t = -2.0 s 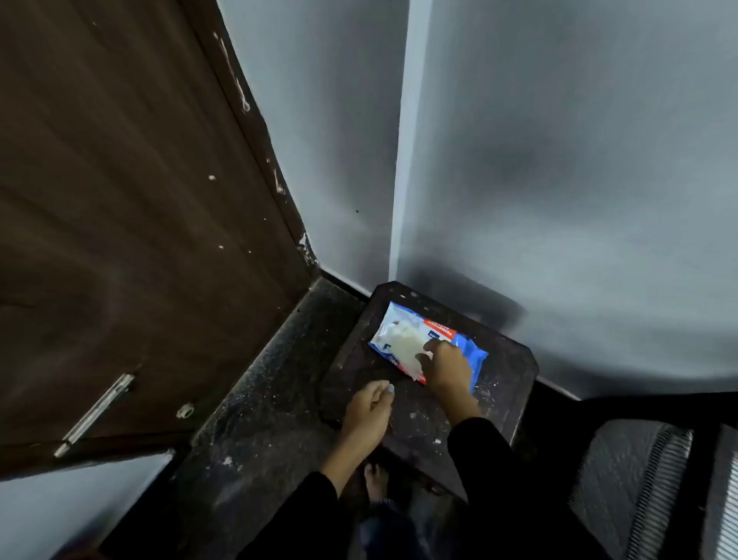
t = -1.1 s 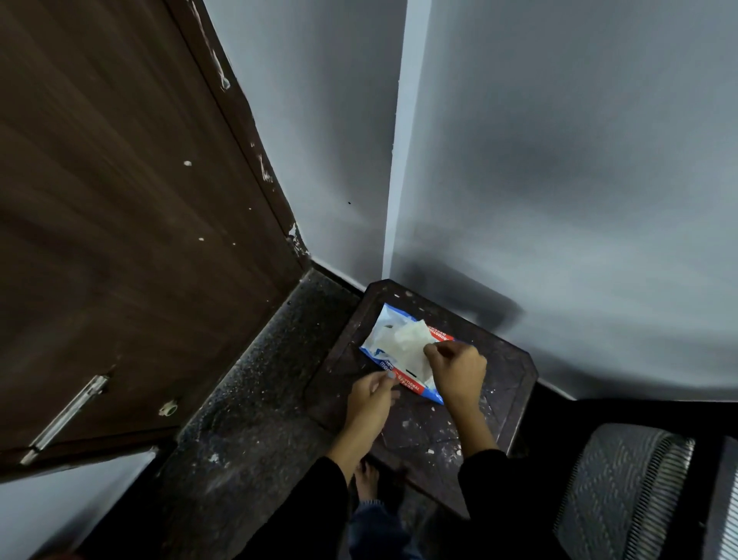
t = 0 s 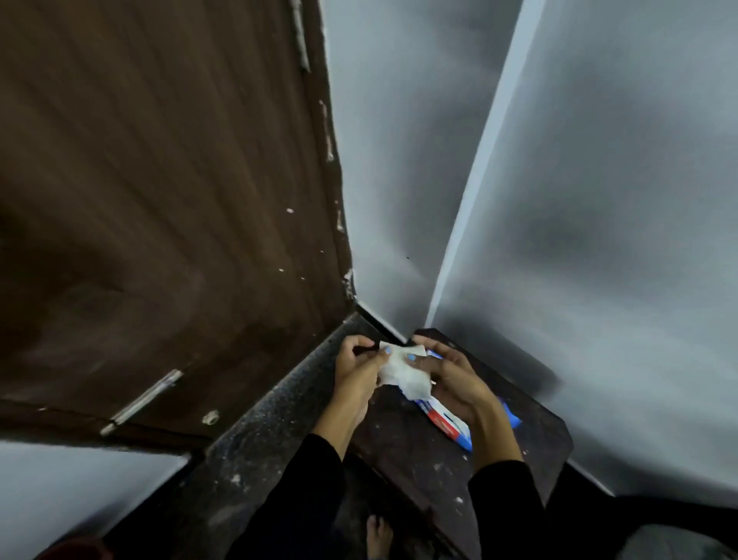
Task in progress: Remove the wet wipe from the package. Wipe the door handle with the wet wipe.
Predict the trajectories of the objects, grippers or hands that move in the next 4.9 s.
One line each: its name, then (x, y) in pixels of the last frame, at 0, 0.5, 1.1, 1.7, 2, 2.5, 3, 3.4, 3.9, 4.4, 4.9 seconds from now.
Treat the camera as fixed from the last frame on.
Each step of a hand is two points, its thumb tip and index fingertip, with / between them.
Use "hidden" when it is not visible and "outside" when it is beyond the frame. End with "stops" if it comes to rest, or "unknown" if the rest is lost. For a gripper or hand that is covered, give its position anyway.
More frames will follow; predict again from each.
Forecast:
white wet wipe: (402, 369) (164, 370) outside outside outside outside outside outside outside outside outside
left hand: (388, 353)/(378, 346) (148, 365)/(151, 356) outside outside outside outside outside outside outside outside outside
right hand: (405, 361)/(406, 340) (162, 371)/(148, 363) outside outside outside outside outside outside outside outside outside

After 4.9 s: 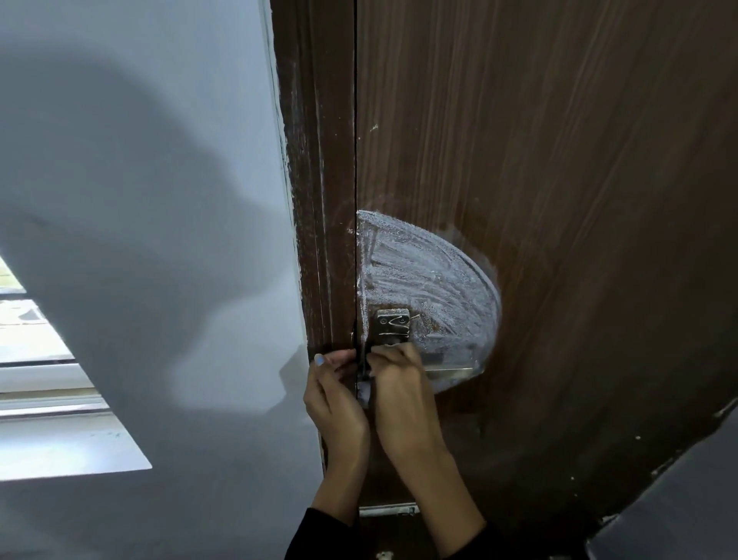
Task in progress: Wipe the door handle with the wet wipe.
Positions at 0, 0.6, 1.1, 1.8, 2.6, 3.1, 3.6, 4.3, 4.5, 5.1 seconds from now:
white wet wipe: (366, 387) (401, 400) (390, 391) (394, 364) (402, 361) (418, 364) (391, 383) (408, 392) (419, 343) (364, 339)
left hand: (317, 361)/(350, 353) (314, 358)/(343, 357) (359, 360)/(382, 356) (350, 354)/(375, 348) (358, 354)/(381, 350) (355, 355)/(378, 350) (369, 352)/(393, 354) (360, 346)/(389, 351) (351, 349)/(379, 349) (343, 343)/(379, 352)
right hand: (370, 383)/(363, 375) (401, 396)/(399, 386) (382, 390)/(376, 371) (396, 403)/(390, 368) (397, 396)/(395, 367) (414, 391)/(414, 362) (384, 393)/(383, 376) (406, 391)/(406, 377) (428, 358)/(428, 331) (378, 357)/(371, 338)

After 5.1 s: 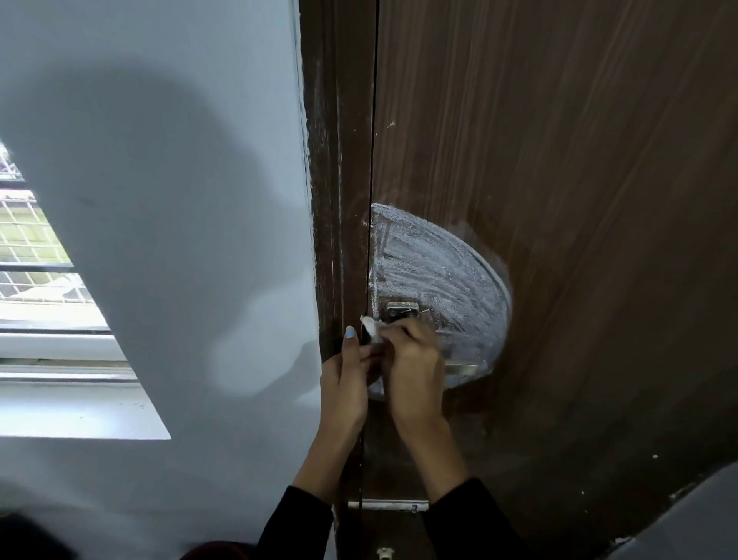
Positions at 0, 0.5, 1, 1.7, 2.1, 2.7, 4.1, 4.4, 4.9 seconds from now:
white wet wipe: (372, 329) (396, 328) (394, 313) (403, 315) (407, 327) (405, 326) (412, 335) (402, 311) (380, 335)
left hand: (351, 331)/(386, 343) (346, 316)/(381, 334) (362, 311)/(390, 322) (360, 315)/(388, 327) (359, 315)/(385, 331) (356, 313)/(383, 330) (359, 327)/(386, 337) (354, 324)/(384, 333) (333, 317)/(365, 332)
right hand: (385, 347)/(380, 329) (413, 355)/(406, 323) (405, 332)/(399, 303) (414, 339)/(406, 302) (419, 332)/(423, 308) (421, 326)/(421, 308) (427, 312)/(431, 306) (404, 323)/(397, 312) (383, 344)/(373, 326)

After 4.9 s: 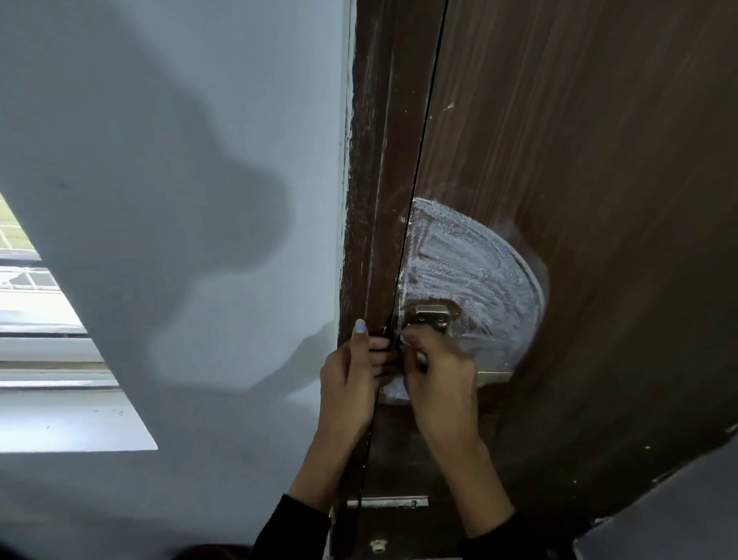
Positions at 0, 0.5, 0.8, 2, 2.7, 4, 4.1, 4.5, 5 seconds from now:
white wet wipe: (407, 342) (408, 351) (425, 385) (407, 348) (401, 380) (422, 387) (422, 386) (421, 394) (490, 380)
left hand: (358, 323)/(392, 339) (347, 321)/(384, 342) (333, 334)/(372, 349) (328, 352)/(368, 359) (328, 343)/(365, 353) (368, 340)/(402, 348) (374, 343)/(408, 348) (427, 362)/(448, 358) (425, 367)/(425, 342)
right hand: (410, 351)/(400, 332) (426, 353)/(412, 334) (440, 391)/(430, 366) (373, 397)/(400, 354) (396, 399)/(409, 372) (426, 383)/(433, 373) (425, 383)/(434, 373) (419, 402)/(418, 388) (484, 388)/(479, 373)

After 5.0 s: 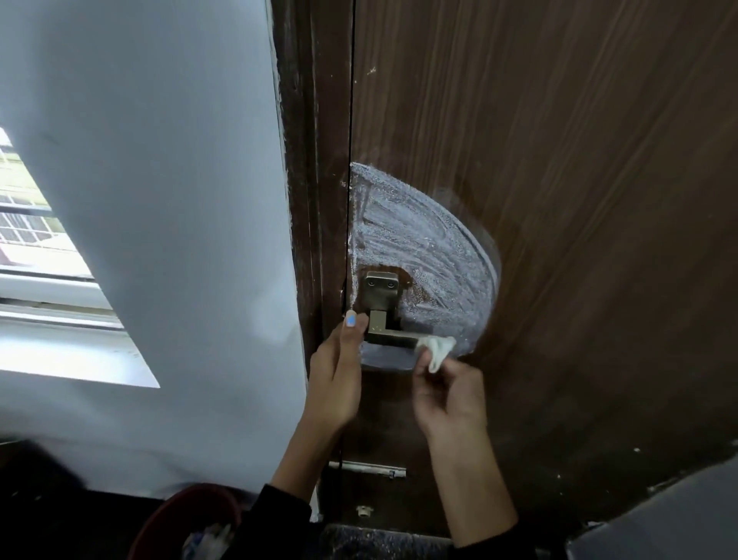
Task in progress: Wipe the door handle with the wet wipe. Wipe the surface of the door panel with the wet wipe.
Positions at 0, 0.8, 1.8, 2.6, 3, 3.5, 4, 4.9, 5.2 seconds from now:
white wet wipe: (437, 350) (394, 323) (394, 328) (400, 201) (366, 207) (375, 175) (370, 213) (351, 259) (352, 247)
left hand: (349, 321)/(372, 306) (336, 313)/(366, 308) (354, 315)/(375, 326) (302, 109)/(287, 43) (304, 100)/(271, 17) (302, 106)/(270, 32) (302, 120)/(268, 54) (303, 128)/(269, 68) (302, 128)/(270, 68)
right hand: (429, 356)/(429, 342) (392, 354)/(389, 323) (398, 381)/(396, 329) (415, 215)/(417, 182) (367, 234)/(363, 210) (383, 197)/(376, 176) (372, 242)/(369, 222) (367, 282)/(358, 266) (358, 272)/(358, 255)

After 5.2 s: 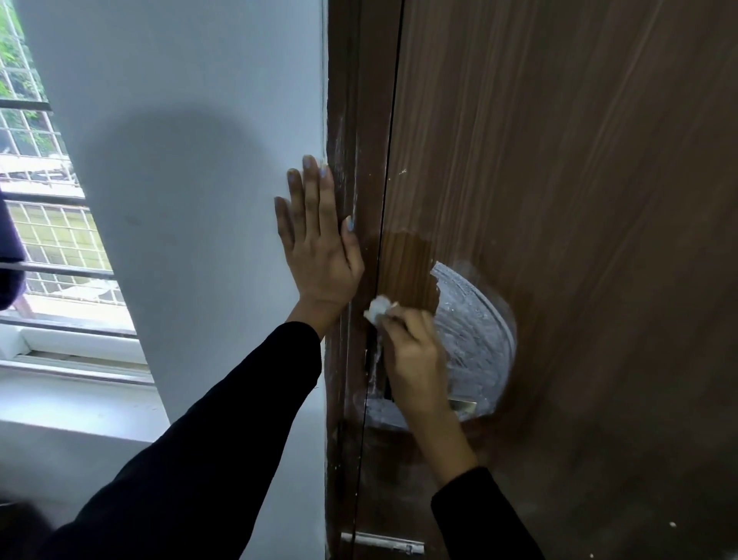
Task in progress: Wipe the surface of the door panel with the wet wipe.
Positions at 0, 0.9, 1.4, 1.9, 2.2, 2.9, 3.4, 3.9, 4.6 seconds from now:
white wet wipe: (379, 311) (448, 309) (464, 280) (436, 287) (468, 311) (472, 344) (445, 338) (439, 334) (487, 314)
right hand: (385, 333)/(385, 318) (441, 338)/(456, 304) (439, 326)/(465, 278) (421, 334)/(422, 290) (470, 329)/(471, 310) (472, 358)/(471, 344) (445, 351)/(443, 342) (440, 350)/(441, 338) (482, 335)/(492, 311)

